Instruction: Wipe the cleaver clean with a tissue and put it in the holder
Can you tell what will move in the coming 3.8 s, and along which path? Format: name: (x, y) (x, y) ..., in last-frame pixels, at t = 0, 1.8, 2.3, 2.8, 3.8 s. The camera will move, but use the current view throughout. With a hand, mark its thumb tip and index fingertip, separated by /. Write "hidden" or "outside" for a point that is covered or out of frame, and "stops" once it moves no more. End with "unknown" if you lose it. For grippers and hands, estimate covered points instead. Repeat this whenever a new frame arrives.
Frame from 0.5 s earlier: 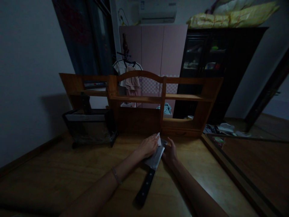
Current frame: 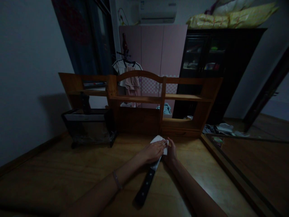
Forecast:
left hand: (165, 149)/(169, 144) (162, 152)/(169, 148) (156, 143)/(162, 138) (160, 144)/(166, 139) (163, 150)/(169, 145)

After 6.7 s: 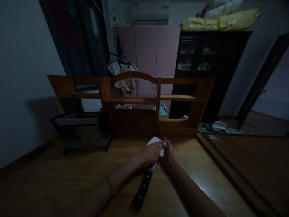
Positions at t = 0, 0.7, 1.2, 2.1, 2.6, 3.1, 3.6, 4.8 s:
steel cleaver with black handle: (152, 166) (151, 164) (150, 163) (152, 166) (152, 165) (151, 162) (153, 157) (150, 157)
white tissue: (156, 144) (154, 143) (153, 143) (152, 151) (145, 159) (141, 160) (143, 172) (146, 174)

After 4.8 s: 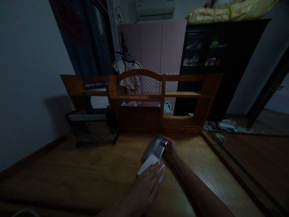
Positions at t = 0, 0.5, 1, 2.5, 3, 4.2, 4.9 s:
white tissue: (150, 166) (155, 171) (152, 171) (152, 168) (153, 167) (151, 168) (151, 167)
left hand: (158, 183)/(167, 170) (152, 181)/(162, 165) (144, 186)/(156, 168) (151, 174)/(155, 161) (152, 172)/(155, 159) (143, 176)/(150, 162) (144, 172)/(148, 161)

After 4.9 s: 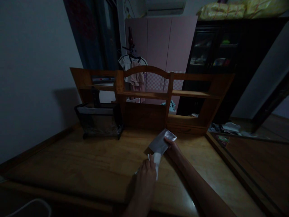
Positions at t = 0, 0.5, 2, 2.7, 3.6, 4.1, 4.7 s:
left hand: (148, 167)/(152, 157) (150, 167)/(158, 153) (151, 167)/(154, 157) (149, 168)/(157, 157) (143, 175)/(157, 164) (146, 167)/(154, 161) (146, 168)/(157, 160)

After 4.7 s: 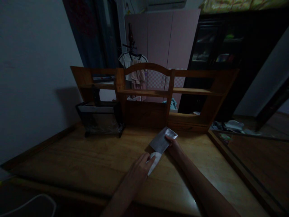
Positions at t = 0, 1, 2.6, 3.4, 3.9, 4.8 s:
white tissue: (154, 161) (152, 162) (151, 162) (142, 177) (153, 159) (142, 178)
left hand: (147, 165)/(157, 157) (152, 168)/(157, 155) (145, 170)/(158, 159) (137, 185)/(148, 172) (147, 169)/(160, 158) (129, 190)/(148, 174)

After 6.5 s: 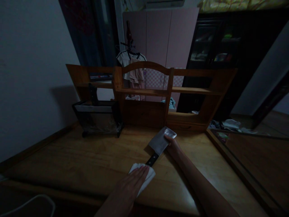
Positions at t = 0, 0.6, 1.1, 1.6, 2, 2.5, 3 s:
white tissue: (143, 175) (153, 162) (149, 166) (139, 179) (150, 165) (155, 160) (146, 173)
left hand: (131, 186)/(150, 170) (143, 174)/(160, 160) (141, 176)/(157, 164) (128, 190)/(146, 175) (139, 176)/(156, 162) (149, 170)/(164, 162) (138, 185)/(156, 172)

